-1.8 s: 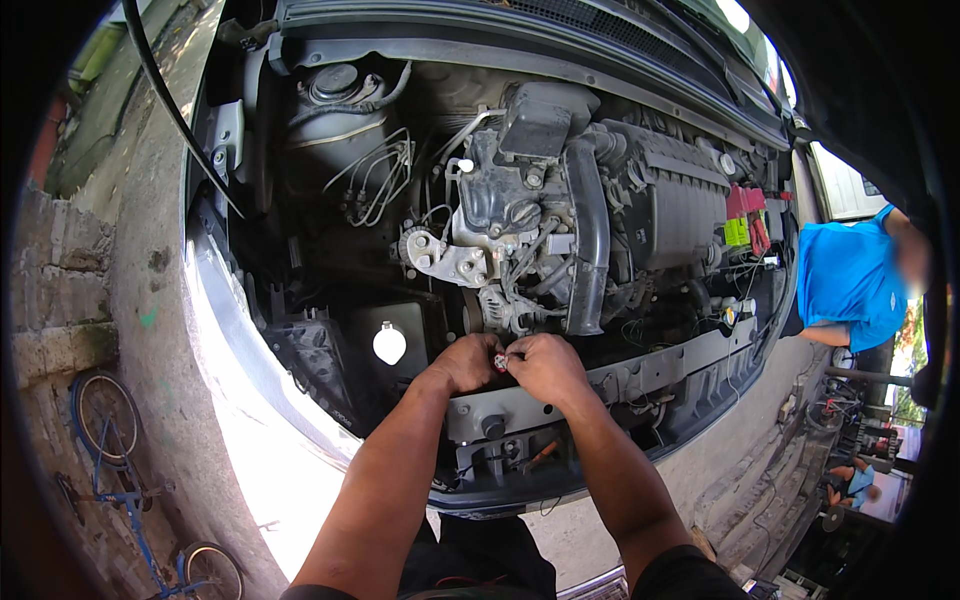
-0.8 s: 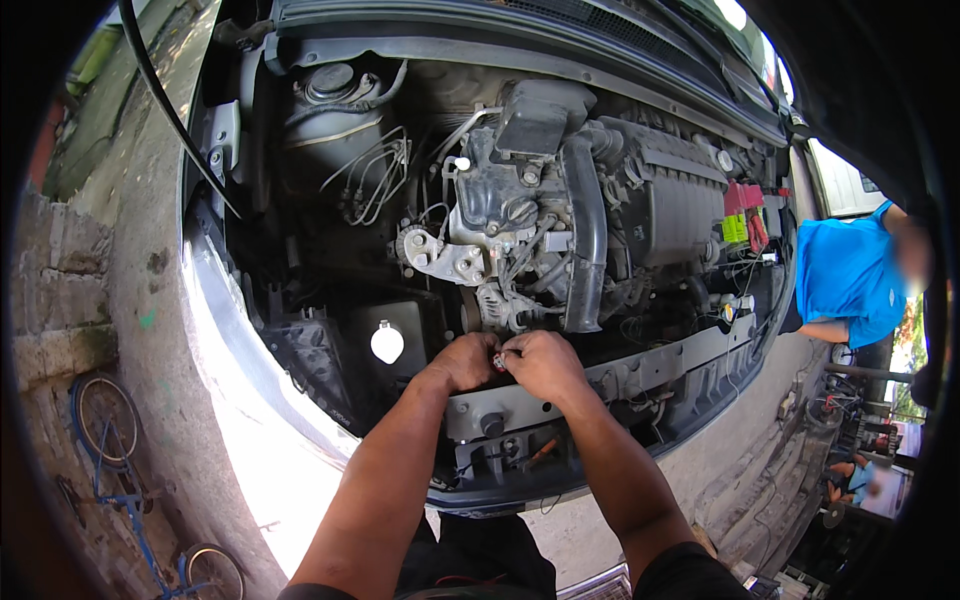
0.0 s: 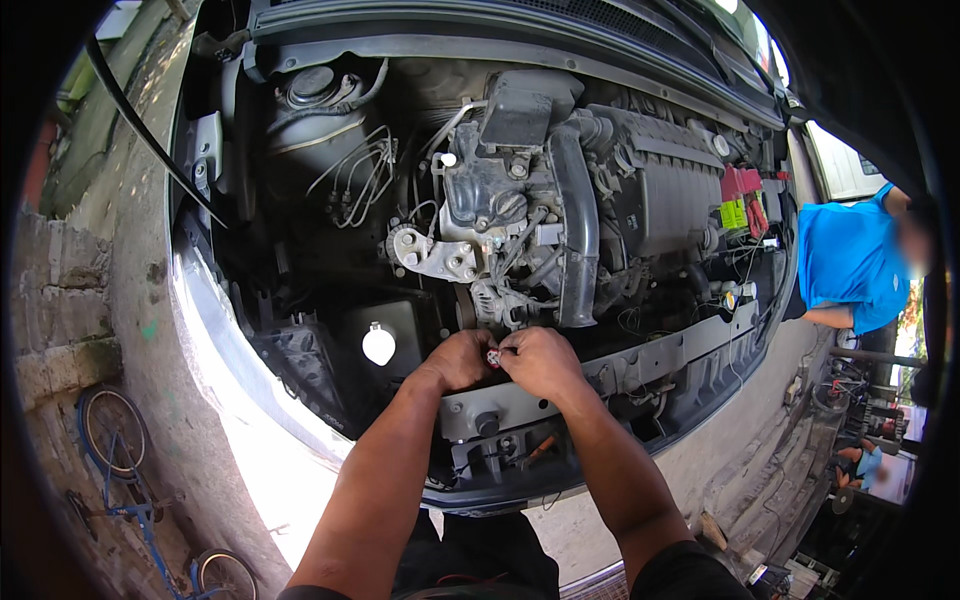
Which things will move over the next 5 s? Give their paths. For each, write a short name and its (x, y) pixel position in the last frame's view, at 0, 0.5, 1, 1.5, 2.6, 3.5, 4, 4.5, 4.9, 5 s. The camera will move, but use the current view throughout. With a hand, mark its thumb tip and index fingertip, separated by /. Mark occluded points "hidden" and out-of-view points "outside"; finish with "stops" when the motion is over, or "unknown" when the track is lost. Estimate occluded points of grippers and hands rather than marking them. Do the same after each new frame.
red wiring connector with white face: (492, 357) (492, 355) (475, 352) (452, 338) (491, 368) (477, 361) (469, 357) hidden hidden hidden
black test light with orange tip: (552, 436) (552, 436) (552, 436) (552, 436) (555, 363) (507, 338) (519, 353) (488, 330) (492, 336) (487, 338)
short thin wire: (504, 349) (522, 353) (567, 517) hidden hidden hidden hidden hidden hidden hidden
left hand: (488, 370)/(491, 354) (487, 368)/(492, 352) (477, 370)/(483, 352) (458, 349)/(457, 342) (483, 378)/(490, 362) (470, 365)/(476, 353) (460, 361)/(468, 349) (471, 355)/(476, 344) stops
right hand: (503, 355)/(502, 349) (529, 359)/(525, 354) (580, 543)/(575, 541) (551, 449)/(567, 445) (526, 369)/(533, 357) (490, 353)/(502, 336) (496, 360)/(504, 342) (477, 354)/(496, 329) stops

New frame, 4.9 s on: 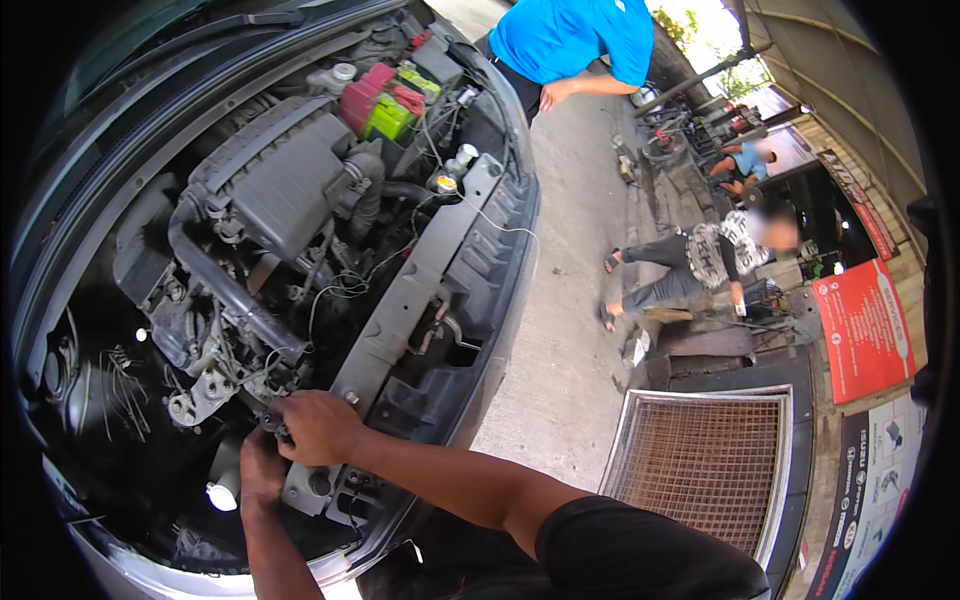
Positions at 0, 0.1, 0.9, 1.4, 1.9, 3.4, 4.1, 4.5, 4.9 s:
black test light with orange tip: (271, 421) (271, 426) (302, 404) (302, 404) (302, 404) (306, 403) (310, 406) (311, 404) (309, 395)
left hand: (286, 436)/(286, 428) (288, 441)/(287, 429) (299, 439)/(294, 426) (297, 439)/(295, 425) (296, 440)/(294, 424) (298, 439)/(294, 424) (300, 439)/(297, 421) (300, 441)/(296, 421) (310, 438)/(299, 421)
right hand: (284, 440)/(280, 410) (283, 440)/(282, 410) (293, 427)/(292, 410) (292, 427)/(294, 413) (293, 426)/(295, 412) (297, 425)/(292, 412) stops

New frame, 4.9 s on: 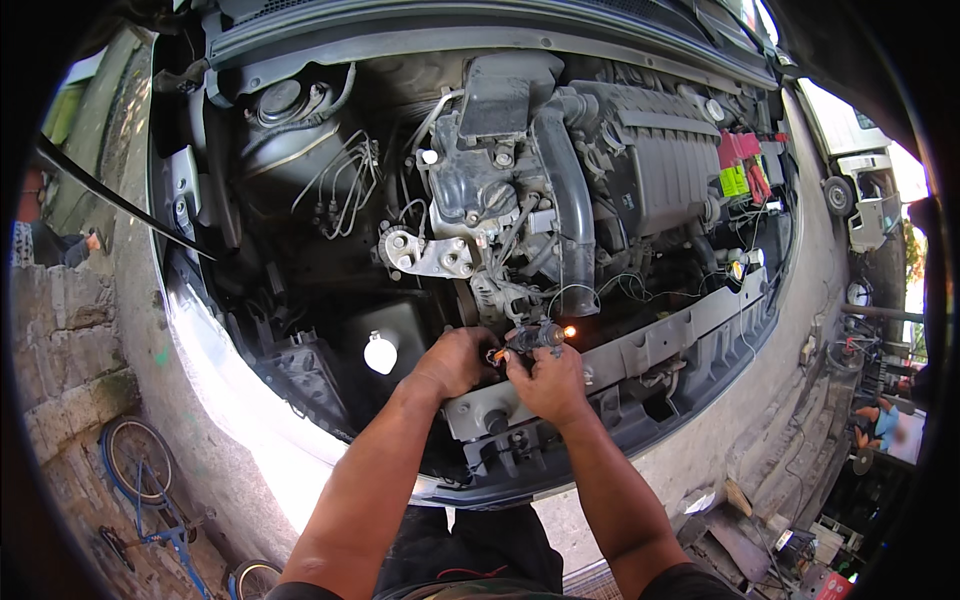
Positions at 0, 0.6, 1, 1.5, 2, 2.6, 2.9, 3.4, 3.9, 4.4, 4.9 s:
red wiring connector with white face: (492, 355) (467, 337) (462, 335) (452, 328) (454, 331) (471, 345) (478, 349) (486, 350) (487, 340) stops
black test light with orange tip: (533, 339) (554, 342) (551, 347) (583, 352) (591, 447) (585, 430) stops
left hand: (491, 369)/(491, 347) (471, 348)/(468, 329) (470, 338)/(467, 327) (461, 334)/(456, 320) (465, 336)/(457, 328) (476, 354)/(467, 334) (479, 362)/(475, 340) (480, 366)/(475, 343) (482, 380)/(478, 372) (473, 374)/(472, 363) (468, 378)/(477, 367)
right hand: (510, 358)/(513, 343) (519, 356)/(522, 343) (516, 357)/(520, 341) (552, 366)/(558, 346) (597, 469)/(610, 454) (504, 369)/(506, 360) (502, 388)/(508, 377) (490, 378)/(504, 371) (496, 379)/(498, 372) (502, 379)/(501, 379) (501, 384)/(500, 382)

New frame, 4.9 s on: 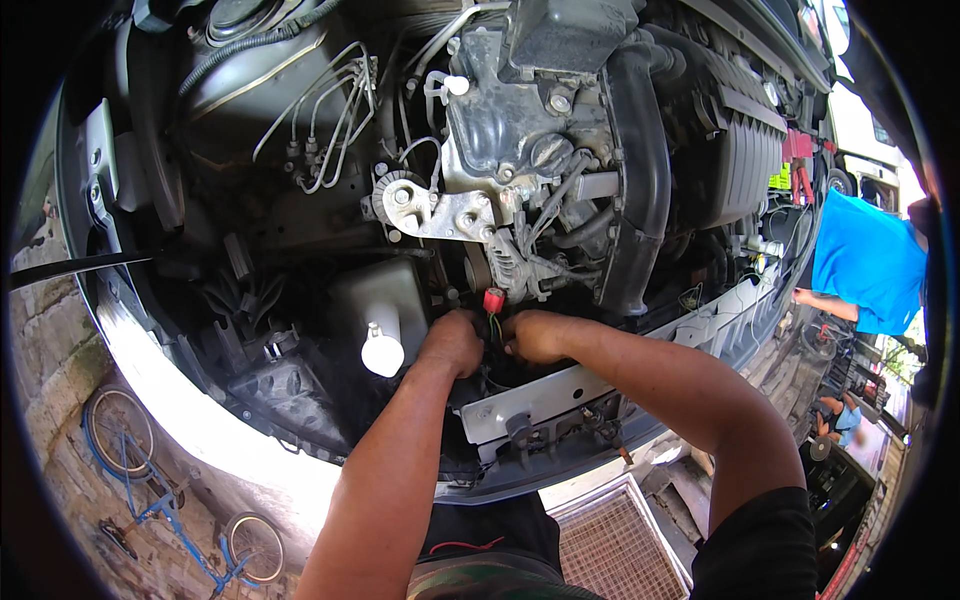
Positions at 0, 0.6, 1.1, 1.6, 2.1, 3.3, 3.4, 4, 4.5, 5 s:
red wiring connector with white face: (494, 300) (503, 307) (500, 307) (497, 303) (481, 306) (459, 306) (457, 306) (446, 304) stops
left hand: (473, 346)/(481, 331) (483, 346)/(482, 330) (476, 339)/(471, 324) (476, 342)/(475, 329) (470, 343)/(463, 329) (456, 343)/(455, 344) (454, 343)/(455, 343) (459, 354)/(451, 340) stops
right hand: (508, 354)/(505, 348) (499, 353)/(509, 350) (506, 345)/(514, 342) (515, 360)/(523, 359) (593, 346)/(600, 336) (596, 355)/(601, 340) stops

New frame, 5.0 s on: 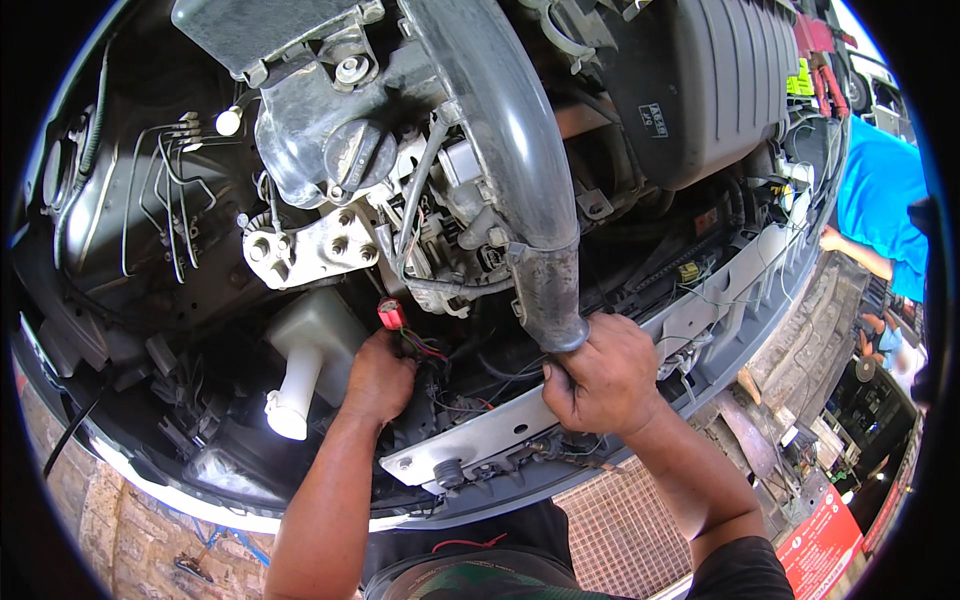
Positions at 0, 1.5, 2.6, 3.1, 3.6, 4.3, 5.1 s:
red wiring connector with white face: (391, 315) (384, 316) (414, 309) (414, 309) (411, 310) (411, 311) (419, 310)
left hand: (411, 365)/(404, 342) (427, 356)/(406, 356) (435, 359)/(420, 346) stops
right hand: (556, 370)/(559, 354) (551, 370)/(563, 358) (468, 355)/(474, 360) (475, 363)/(475, 363) (459, 359)/(460, 364) (459, 348)/(462, 359) (460, 356)/(458, 359)

